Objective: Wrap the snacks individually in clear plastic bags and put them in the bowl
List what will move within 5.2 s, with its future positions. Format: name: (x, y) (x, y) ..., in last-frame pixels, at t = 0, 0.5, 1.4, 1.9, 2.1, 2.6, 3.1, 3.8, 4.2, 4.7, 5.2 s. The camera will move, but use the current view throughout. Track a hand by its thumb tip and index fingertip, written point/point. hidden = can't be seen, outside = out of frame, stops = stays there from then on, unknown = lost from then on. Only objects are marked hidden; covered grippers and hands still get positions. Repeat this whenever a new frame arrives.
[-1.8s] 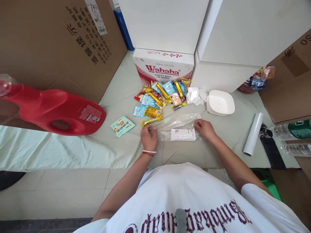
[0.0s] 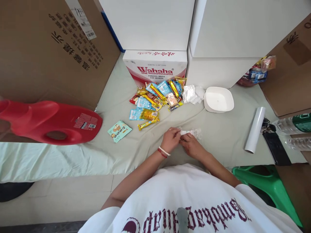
white snack packet: (184, 134) (186, 135) (178, 135) (176, 138) (176, 135) (173, 135) (224, 97) (208, 100) stops
clear plastic bag: (189, 134) (189, 136) (178, 135) (176, 138) (176, 135) (173, 135) (224, 97) (208, 100) stops
clear plastic bag: (189, 93) (189, 93) (189, 93) (189, 93) (189, 93) (189, 93) (189, 93) (187, 92) (182, 120) (178, 137) (170, 137)
left hand: (177, 133)/(180, 132) (181, 136)/(184, 135) (177, 140)/(184, 135) (172, 144)/(178, 135) (169, 142)/(169, 130) (176, 135)/(175, 134) (155, 145)/(154, 144) (144, 158)/(146, 157) (148, 155)/(152, 154) (174, 139)/(172, 142) (167, 143)/(167, 147)
right hand: (184, 144)/(175, 144) (195, 132)/(196, 131) (183, 132)/(181, 134) (176, 146)/(176, 132) (177, 142)/(175, 133) (177, 133)/(174, 133) (221, 91)/(221, 94) (190, 100)/(187, 100) (184, 121)/(186, 121) (182, 137)/(183, 138) (176, 136)/(176, 140)

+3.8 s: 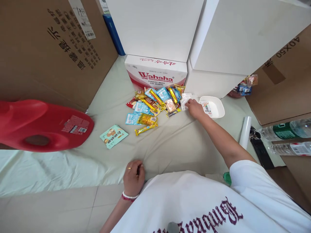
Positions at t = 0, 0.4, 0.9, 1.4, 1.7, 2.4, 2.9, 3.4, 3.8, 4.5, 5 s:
clear plastic bag: (186, 100) (182, 127) (179, 143) (171, 144) (169, 145) (175, 142) (181, 146) (183, 141) (180, 146) (173, 151) (184, 147)
left hand: (142, 166)/(144, 164) (148, 162)/(151, 161) (174, 145)/(172, 148) (169, 150)/(168, 153) (162, 147)/(162, 150) (177, 147)/(174, 147) (158, 145)/(154, 146) (170, 138)/(170, 138) (182, 153)/(175, 136) (172, 144)/(170, 148) (177, 154)/(174, 154)
right hand: (189, 108)/(186, 107) (185, 128)/(186, 127) (183, 143)/(183, 144) (177, 142)/(176, 146) (174, 143)/(176, 145) (179, 151)/(179, 153) (192, 142)/(193, 144) (191, 143)/(193, 147) (190, 147)/(193, 149) (176, 154)/(179, 141) (188, 136)/(187, 134)

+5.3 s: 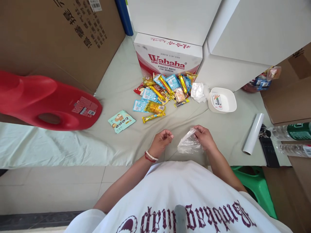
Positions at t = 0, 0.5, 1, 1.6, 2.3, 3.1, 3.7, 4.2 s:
clear plastic bag: (190, 142) (188, 138) (184, 134) (188, 140) (180, 141) (182, 143) stops
left hand: (174, 135)/(171, 137) (186, 142)/(182, 142) (164, 113)/(165, 114) (178, 138)/(182, 132) (170, 136)/(175, 127) (190, 128)/(185, 128) (182, 127)/(182, 129) (181, 128)/(180, 129)
right hand: (192, 131)/(193, 131) (189, 131)/(193, 133) (191, 137)/(193, 140) (194, 134)/(195, 137) (192, 127)/(192, 132) (189, 131)/(187, 133) (188, 124)/(189, 126) (188, 123)/(189, 125)

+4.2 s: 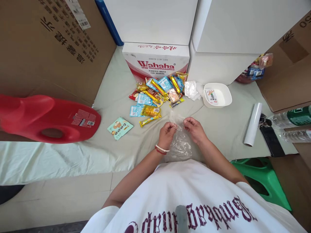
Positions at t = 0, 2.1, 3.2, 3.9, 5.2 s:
clear plastic bag: (180, 140) (182, 122) (179, 137) stops
orange cracker packet: (173, 96) (173, 96) (173, 96) (173, 95) (178, 141)
light blue snack packet: (165, 84) (165, 84) (165, 84) (165, 84) (192, 100)
left hand: (177, 127)/(176, 129) (168, 127)/(171, 130) (169, 136)/(162, 124) (167, 138)/(161, 125) (166, 138)/(161, 125)
right hand: (183, 121)/(185, 123) (195, 122)/(195, 124) (187, 132)/(180, 125) (172, 100)/(178, 95) (197, 104)/(200, 105)

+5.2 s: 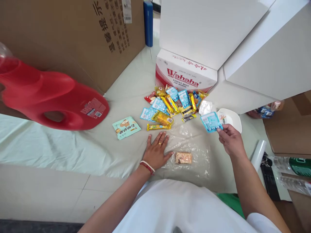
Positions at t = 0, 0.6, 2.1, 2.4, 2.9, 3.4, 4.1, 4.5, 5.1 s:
clear plastic bag: (187, 152) (187, 152) (184, 156) (186, 152) (187, 142) (187, 145) (185, 142) (186, 145) (189, 150)
light blue snack packet: (211, 122) (185, 161) (188, 152) (188, 152) (188, 152) (184, 148) (188, 149) (188, 150) (185, 147)
left hand: (172, 151)/(169, 135) (169, 149)/(169, 135) (155, 176)/(169, 165) (161, 163)/(163, 164) (169, 139)/(166, 143) (158, 136)/(156, 131) (183, 154)/(190, 148) (183, 154)/(190, 150) (171, 137)/(168, 132)
right hand: (216, 128)/(217, 129) (194, 154)/(195, 154) (202, 180)/(195, 172) (204, 177)/(200, 178) (206, 148)/(203, 147) (186, 153)/(180, 148) (191, 133)/(193, 124) (191, 144)/(189, 145) (186, 157)/(179, 154)

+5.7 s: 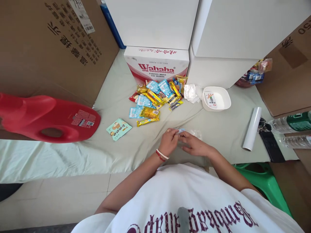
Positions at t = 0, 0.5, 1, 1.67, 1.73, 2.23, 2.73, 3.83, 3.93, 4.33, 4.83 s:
clear plastic bag: (186, 133) (186, 136) (176, 133) (184, 132) (188, 128) (216, 96) stops
orange cracker packet: hidden hidden hidden (182, 131) (186, 127) (217, 94) stops
light blue snack packet: (181, 132) (182, 135) (177, 133) (189, 134) (194, 131) (219, 101) hidden (219, 99) stops
folded clear plastic bag: (193, 94) (193, 94) (193, 94) (193, 94) (193, 94) (193, 94) (194, 91) (181, 131) (178, 132) (174, 128) (171, 132)
left hand: (176, 135)/(181, 133) (179, 136)/(183, 135) (174, 132)/(171, 126) (187, 147)/(188, 131) (183, 147)/(184, 131) (146, 152)/(144, 146) (144, 154)/(144, 152) (173, 133)/(169, 132) (177, 136)/(174, 134) (164, 131)/(161, 132) (172, 136)/(172, 134)
right hand: (183, 146)/(176, 142) (192, 134)/(191, 135) (181, 129)/(179, 130) (186, 132)/(185, 130) (194, 128)/(193, 125) (218, 92)/(217, 95) (199, 92)/(200, 90) (185, 133)/(184, 135) (182, 135)/(180, 137) (185, 136)/(184, 139) (175, 137)/(175, 138)

